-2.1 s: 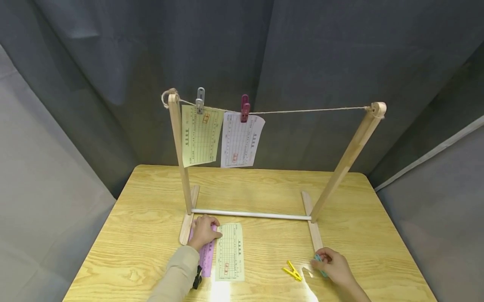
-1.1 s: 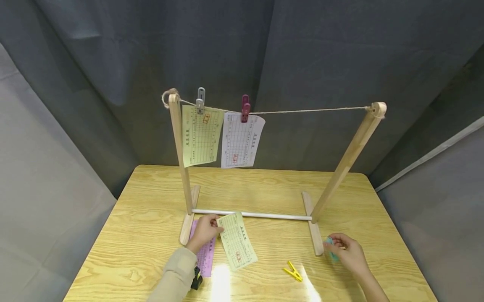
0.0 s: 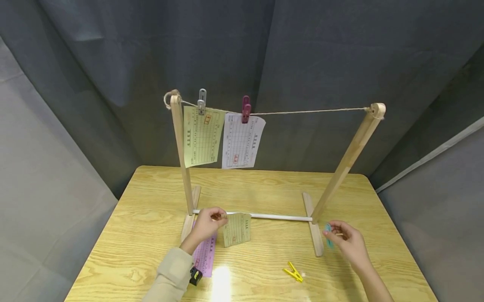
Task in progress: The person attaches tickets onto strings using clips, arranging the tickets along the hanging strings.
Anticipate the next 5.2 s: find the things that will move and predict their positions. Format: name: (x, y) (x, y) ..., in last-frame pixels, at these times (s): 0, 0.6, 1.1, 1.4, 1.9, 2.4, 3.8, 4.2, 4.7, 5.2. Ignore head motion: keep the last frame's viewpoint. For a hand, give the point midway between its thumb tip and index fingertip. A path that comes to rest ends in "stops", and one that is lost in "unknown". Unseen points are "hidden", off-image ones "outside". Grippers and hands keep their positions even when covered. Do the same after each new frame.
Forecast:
pale green ticket: (237, 229) (242, 227) (242, 218) (246, 217) (253, 206) (263, 195) (284, 159) (286, 150) (287, 146) (285, 145)
light blue clip: (329, 236) (328, 226) (329, 216) (328, 211) (323, 199) (321, 183) (323, 123) (320, 107) (305, 96) (295, 102)
left hand: (235, 217) (239, 212) (242, 206) (245, 202) (250, 191) (257, 181) (276, 144) (278, 133) (278, 127) (277, 127)
right hand: (330, 223) (331, 217) (334, 210) (334, 205) (329, 194) (327, 179) (332, 119) (328, 104) (314, 92) (304, 92)

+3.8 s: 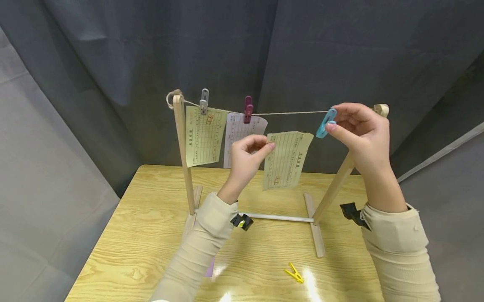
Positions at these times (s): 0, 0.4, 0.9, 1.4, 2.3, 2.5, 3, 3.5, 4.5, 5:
pale green ticket: (286, 159) (288, 150) (289, 146) (287, 146) (287, 148) (286, 149) (287, 149) (285, 145) stops
light blue clip: (326, 123) (323, 108) (308, 97) (298, 102) (290, 112) stops
left hand: (278, 145) (280, 134) (281, 127) (279, 127) (279, 128) (279, 129) (278, 131) (273, 140) (247, 178) (229, 193)
right hand: (335, 120) (331, 105) (317, 93) (307, 92) (296, 107) (299, 107) (320, 132) (318, 163) (323, 189) (324, 200)

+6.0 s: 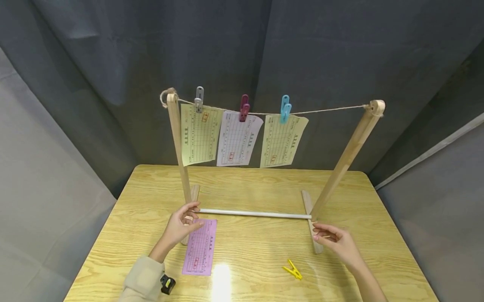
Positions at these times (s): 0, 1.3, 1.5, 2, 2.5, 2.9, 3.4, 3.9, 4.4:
pink ticket: (200, 247) (200, 247) (200, 247) (201, 247) (202, 248) (202, 246) (204, 245) (209, 242) (211, 242)
yellow clip: (293, 270) (292, 267) (293, 268) (291, 268) (295, 264) (298, 259) (302, 258) (303, 256) (308, 252)
left hand: (210, 212) (207, 223) (207, 223) (207, 226) (205, 228) (206, 226) (209, 224) (214, 223) (216, 224)
right hand: (319, 228) (295, 262) (293, 263) (294, 266) (297, 262) (302, 257) (305, 251) (306, 247) (311, 243)

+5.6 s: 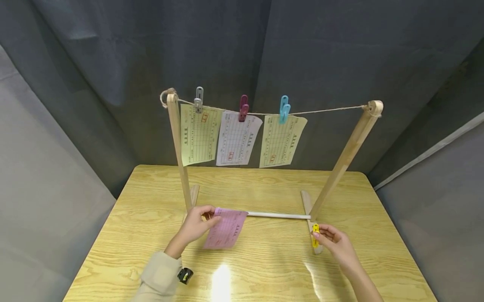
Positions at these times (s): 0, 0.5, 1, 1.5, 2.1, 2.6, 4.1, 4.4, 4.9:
pink ticket: (225, 228) (236, 223) (247, 219) (259, 211) (271, 201) (282, 192) (317, 164) (325, 156) (327, 147)
yellow clip: (315, 236) (319, 225) (326, 211) (332, 197) (344, 181) (360, 163) (371, 97) (365, 90) (356, 88)
left hand: (228, 216) (236, 210) (246, 205) (256, 199) (268, 189) (278, 179) (310, 149) (316, 138) (319, 130)
right hand: (320, 228) (324, 218) (330, 205) (337, 192) (349, 176) (365, 157) (380, 90) (374, 83) (366, 79)

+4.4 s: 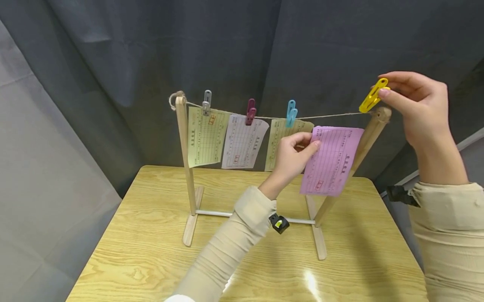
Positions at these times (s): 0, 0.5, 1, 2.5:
pink ticket: (331, 160) (333, 152) (335, 148) (336, 148)
yellow clip: (373, 96) (364, 93) (357, 101) (350, 112)
left hand: (323, 142) (325, 134) (327, 131) (328, 131)
right hand: (383, 88) (375, 84) (366, 89) (358, 102)

